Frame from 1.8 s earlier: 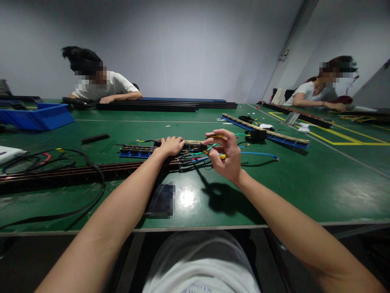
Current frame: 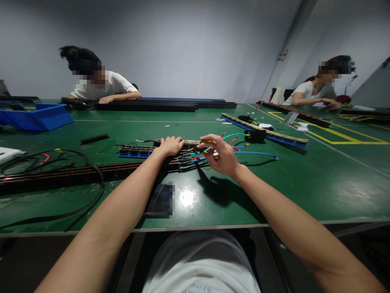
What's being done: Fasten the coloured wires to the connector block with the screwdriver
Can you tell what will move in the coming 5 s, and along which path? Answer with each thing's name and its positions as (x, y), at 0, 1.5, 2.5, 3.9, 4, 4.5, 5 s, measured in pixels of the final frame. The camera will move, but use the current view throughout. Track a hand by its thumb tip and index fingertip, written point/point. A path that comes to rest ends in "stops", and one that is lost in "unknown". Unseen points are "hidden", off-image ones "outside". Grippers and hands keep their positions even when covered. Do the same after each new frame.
yellow-handled pliers: (208, 151) (230, 134) (218, 141) (228, 134) (226, 135) (198, 166) (228, 136)
right hand: (209, 152)/(201, 140) (229, 134)/(229, 120) (220, 147)/(212, 134) (227, 132)/(228, 123) (225, 134)/(225, 124) (202, 170)/(188, 166) (225, 136)/(223, 120)

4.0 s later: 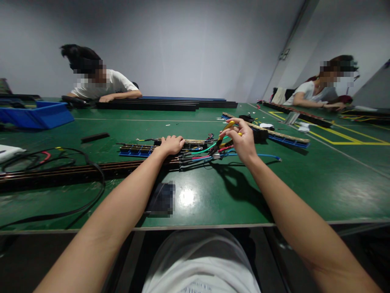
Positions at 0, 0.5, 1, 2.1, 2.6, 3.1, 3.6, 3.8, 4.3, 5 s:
yellow-handled pliers: (228, 133) (200, 164) (230, 134) (210, 153) (203, 163) (229, 134) (210, 157) (198, 165) (230, 134) (226, 136)
right hand: (226, 133)/(227, 123) (203, 169)/(190, 165) (227, 134)/(226, 118) (210, 159)/(197, 144) (208, 168)/(190, 159) (228, 137)/(225, 122) (211, 160)/(198, 151) (202, 170)/(188, 160) (229, 137)/(229, 120) (225, 141)/(222, 124)

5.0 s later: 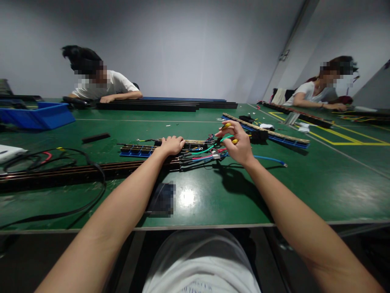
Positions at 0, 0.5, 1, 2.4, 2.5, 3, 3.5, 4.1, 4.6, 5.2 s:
yellow-handled pliers: (226, 136) (209, 152) (216, 145) (208, 146) (202, 153) (214, 141) (224, 135) (221, 136) (232, 130) (213, 146)
right hand: (225, 141)/(222, 125) (214, 151)/(200, 148) (212, 147)/(213, 130) (205, 149)/(202, 138) (203, 154)/(195, 146) (213, 146)/(210, 130) (224, 140)/(221, 127) (220, 142)/(217, 127) (231, 134)/(232, 117) (218, 149)/(204, 141)

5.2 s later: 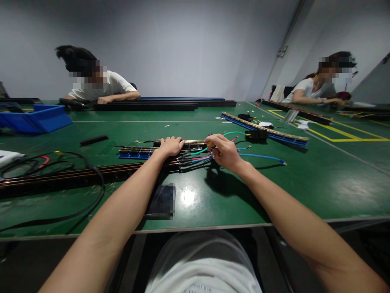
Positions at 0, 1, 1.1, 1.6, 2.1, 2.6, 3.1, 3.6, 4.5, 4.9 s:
yellow-handled pliers: (212, 147) (230, 134) (230, 134) (215, 150) (220, 144) (222, 141) (217, 149) (201, 169) (235, 139) (229, 138)
right hand: (217, 150)/(203, 143) (229, 138)/(231, 121) (229, 136)/(232, 121) (214, 153)/(204, 146) (218, 149)/(214, 130) (220, 143)/(218, 128) (213, 153)/(209, 135) (206, 171)/(186, 170) (232, 145)/(235, 125) (228, 143)/(225, 127)

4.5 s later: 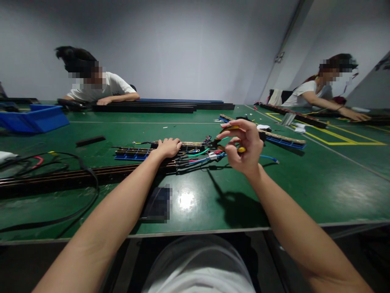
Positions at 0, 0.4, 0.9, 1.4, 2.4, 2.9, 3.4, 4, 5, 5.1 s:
yellow-handled pliers: (229, 140) (224, 139) (225, 140) (220, 140) (203, 154) (208, 150) (205, 153) (199, 156) (208, 146) (206, 147)
right hand: (226, 147)/(229, 127) (223, 145)/(220, 128) (223, 144)/(222, 128) (218, 145)/(216, 126) (207, 158)/(194, 150) (208, 155)/(202, 137) (200, 156)/(202, 140) (196, 161)/(192, 146) (203, 147)/(206, 135) (203, 148)/(204, 136)

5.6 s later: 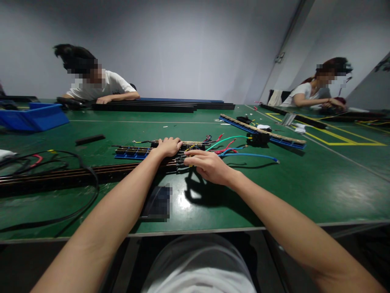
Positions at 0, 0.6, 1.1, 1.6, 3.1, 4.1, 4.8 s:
yellow-handled pliers: (192, 160) (229, 133) (213, 145) (234, 129) (214, 142) (227, 133) (221, 138)
right hand: (199, 163)/(184, 164) (229, 136)/(229, 123) (219, 151)/(207, 141) (231, 133)/(236, 114) (219, 151)/(209, 138) (226, 134)/(227, 122) (218, 137)/(219, 127)

